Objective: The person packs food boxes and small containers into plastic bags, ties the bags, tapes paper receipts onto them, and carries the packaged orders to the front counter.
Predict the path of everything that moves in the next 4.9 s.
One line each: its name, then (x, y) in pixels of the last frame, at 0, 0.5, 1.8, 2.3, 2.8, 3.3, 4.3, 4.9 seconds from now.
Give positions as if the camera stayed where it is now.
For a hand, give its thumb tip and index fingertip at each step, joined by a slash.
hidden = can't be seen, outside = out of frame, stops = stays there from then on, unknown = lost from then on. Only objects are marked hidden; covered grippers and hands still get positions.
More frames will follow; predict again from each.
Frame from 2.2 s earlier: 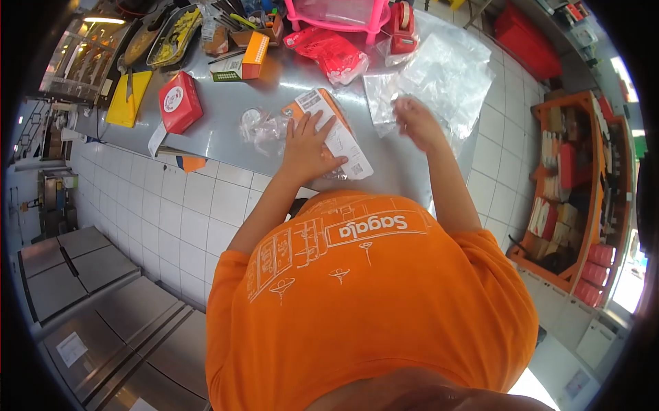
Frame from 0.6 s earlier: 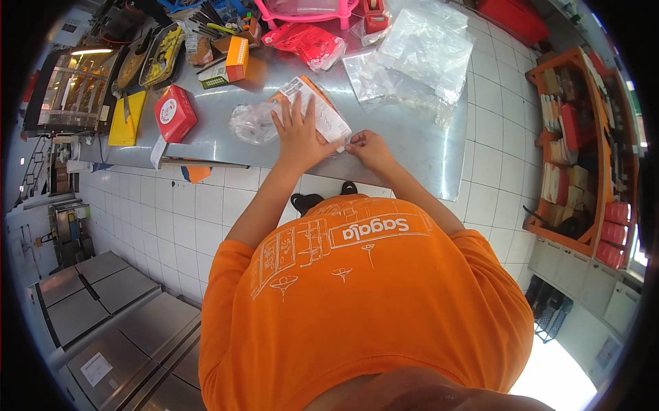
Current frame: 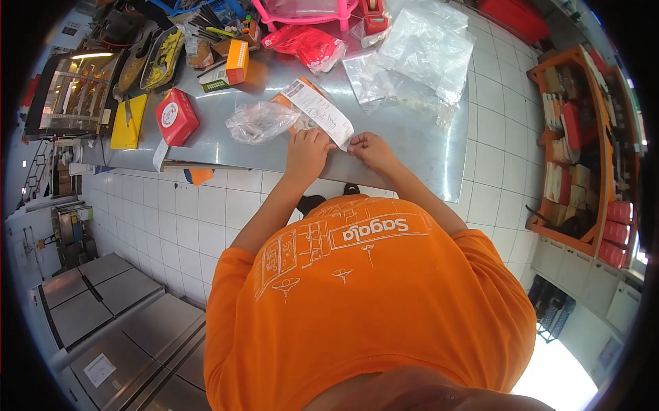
orange food box in tied plastic bag: (288, 116) (287, 115) (284, 117) (289, 119) (302, 130) (451, 176) (601, 215) (621, 181)
long white receipt with barcode: (320, 112) (319, 113) (311, 111) (311, 114) (321, 131) (458, 187) hidden (617, 188)
left hand: (333, 146)/(326, 143) (333, 153)/(333, 131) (325, 148)/(336, 127) (285, 138)/(282, 134) (257, 94)/(273, 98) (483, 90)/(478, 88) (619, 214)/(616, 214) (615, 131)/(613, 130)
right hand: (349, 151)/(353, 145) (345, 153)/(349, 149) (338, 146)/(352, 131) (340, 163)/(360, 141) (414, 263)/(423, 266) (504, 307)/(502, 309) (608, 208)/(612, 206) (632, 186)/(631, 184)

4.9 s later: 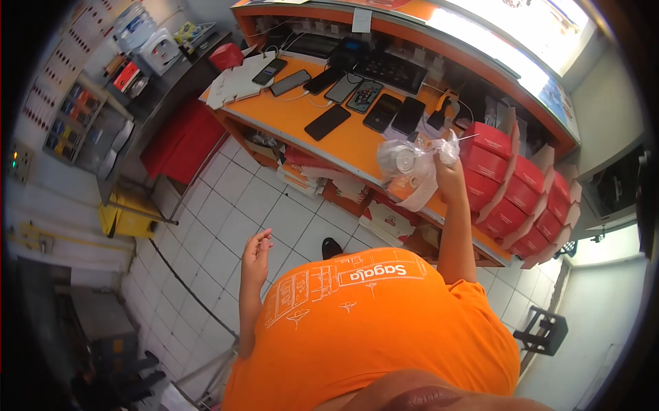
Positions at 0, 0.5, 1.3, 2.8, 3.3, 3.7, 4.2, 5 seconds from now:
orange food box in tied plastic bag: (412, 170) (418, 155) (418, 157) (418, 157) (418, 157) (418, 157) hidden hidden
long white receipt with barcode: (423, 187) (440, 159) (441, 170) (441, 170) (441, 170) (441, 170) hidden hidden
left hand: (267, 240)/(271, 232) (297, 117)/(302, 115) (283, 53)/(282, 43) (275, 63)/(269, 57) (278, 79)/(268, 72) (362, 277)/(384, 269) (462, 371)/(470, 361) outside
right hand: (436, 152)/(430, 147) (398, 157)/(405, 135) (360, 92)/(374, 81) (352, 134)/(372, 127) (359, 307)/(383, 312) (368, 379)/(384, 386) (289, 388)/(285, 384) outside

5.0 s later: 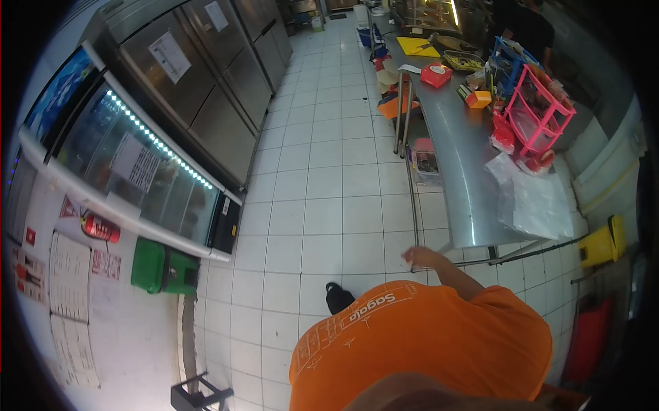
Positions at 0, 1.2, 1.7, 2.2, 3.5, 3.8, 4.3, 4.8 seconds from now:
clear plastic carrier bag: hidden hidden hidden hidden (438, 80) (430, 69) (409, 66) (402, 57)
left hand: (301, 340)/(306, 341) (328, 122)/(322, 123) (380, 75)/(379, 78) (372, 87)/(368, 90) (422, 68)/(431, 79) (416, 57)/(422, 65) (403, 63)/(405, 70) (400, 63)/(402, 70)
right hand: (403, 258)/(403, 259) (515, 216)/(519, 220) (502, 204)/(507, 210) (512, 208)/(515, 217) (464, 89)/(462, 92) (454, 77)/(451, 80) (434, 60)/(427, 64) (412, 38)/(407, 46)

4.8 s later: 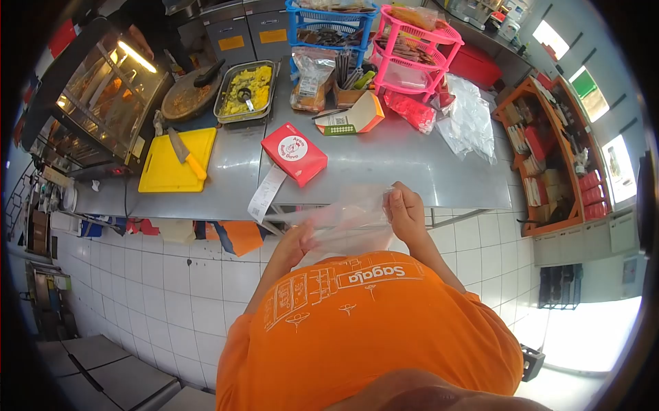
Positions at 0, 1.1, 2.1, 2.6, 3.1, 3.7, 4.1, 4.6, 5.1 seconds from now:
red food box with round logo: (295, 154) (295, 154) (295, 154) (295, 154) (295, 154) (295, 154) (295, 154) (292, 153) (320, 141)
clear plastic carrier bag: (348, 221) (355, 211) (446, 170) (463, 162) (450, 167) (421, 169) (412, 169) (417, 156) (417, 156)
white paper receipt: (266, 193) (266, 193) (266, 193) (266, 193) (266, 193) (266, 193) (266, 193) (271, 178) (300, 161)
left hand: (305, 222)/(313, 221) (349, 226)/(349, 232) (413, 164)/(408, 147) (436, 185)/(431, 182) (422, 168)/(406, 170) (381, 173)/(379, 183) (364, 175)/(347, 172) (276, 186)/(258, 174) (303, 166)/(289, 159)
right hand: (396, 189)/(388, 206) (349, 237)/(350, 243) (453, 158)/(447, 149) (471, 139)/(467, 134) (467, 150)/(462, 146) (443, 155)/(435, 146) (420, 178)/(407, 152) (278, 167)/(284, 125) (314, 152)/(316, 116)

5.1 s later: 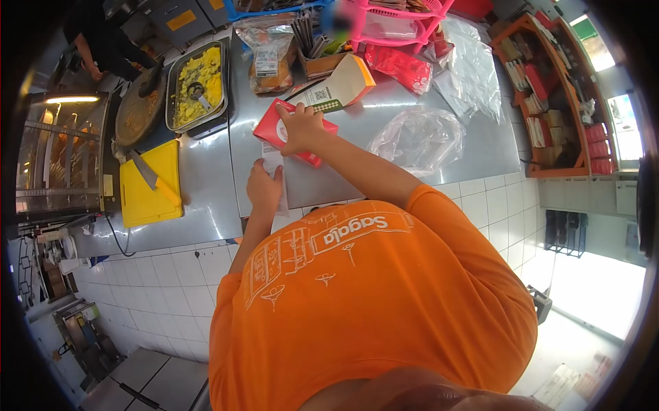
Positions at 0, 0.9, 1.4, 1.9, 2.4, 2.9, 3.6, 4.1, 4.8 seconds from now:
red food box with round logo: (295, 132) (391, 111) (417, 150) (407, 144) (411, 149) stops
clear plastic carrier bag: (417, 141) (417, 141) (419, 145) (454, 146) (455, 145) (433, 142) (418, 150) stops
white paper receipt: (274, 167) (325, 142) (325, 142) (325, 142) (325, 142) (325, 142) (279, 167) (285, 167) (360, 199)
small clear plastic bag: hidden hidden hidden hidden hidden (422, 60) (424, 67) (441, 89) (526, 26)
left hand: (280, 168)/(263, 162) (329, 151)/(302, 140) (384, 159)/(372, 159) (412, 141)/(409, 146) (432, 167)/(428, 162) (438, 170)/(425, 161) (291, 176)/(280, 174) (294, 177)/(287, 176) (359, 173)/(340, 155)
right hand: (288, 153)/(282, 105) (412, 137)/(381, 70) (426, 170)/(408, 138) (425, 161)/(404, 141) (512, 71)/(501, 62) (428, 71)/(431, 73) (426, 84)/(428, 81) (449, 67)/(450, 67) (585, 68)/(574, 45)

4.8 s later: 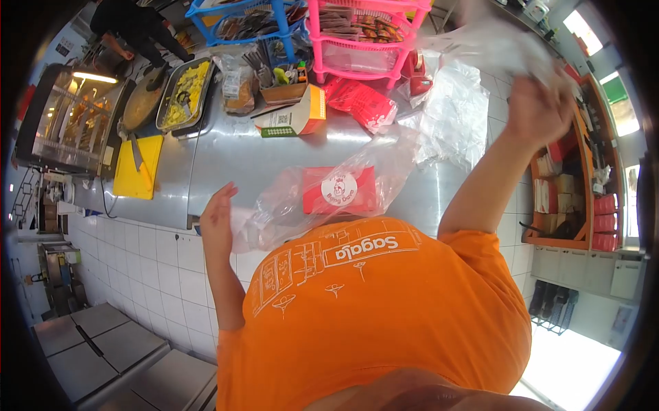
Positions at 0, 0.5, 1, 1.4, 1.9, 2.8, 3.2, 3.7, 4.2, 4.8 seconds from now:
red food box with round logo: (339, 190) (339, 190) (339, 190) (339, 190) (339, 190) (364, 212) (408, 205) (408, 205) (400, 200) (397, 218)
clear plastic carrier bag: (332, 192) (332, 192) (332, 197) (354, 177) (336, 183) (358, 191) (388, 190) (413, 177) (397, 177) (393, 205)
white paper receipt: (240, 224) (246, 219) (251, 230) (254, 239) (248, 232) (339, 222) (335, 162) (352, 166) stops
small clear plastic bag: (489, 46) (353, 104) (335, 95) stops
left hand: (234, 202)/(227, 183) (260, 221)/(250, 189) (270, 236)/(263, 218) (251, 220)/(255, 216) (246, 207)/(253, 208) (336, 194)/(355, 181) (328, 138)/(328, 122) (361, 241)/(342, 188) (384, 207)/(387, 188) (393, 199)/(389, 177)
right hand: (570, 97)/(552, 62) (371, 109)/(366, 95) (332, 206)/(320, 191) (320, 166)/(327, 163) (340, 211)/(360, 203) (392, 188)/(391, 148) (446, 175)/(442, 147) (460, 209)/(469, 153) (405, 198)/(402, 180) (387, 213)/(386, 192)

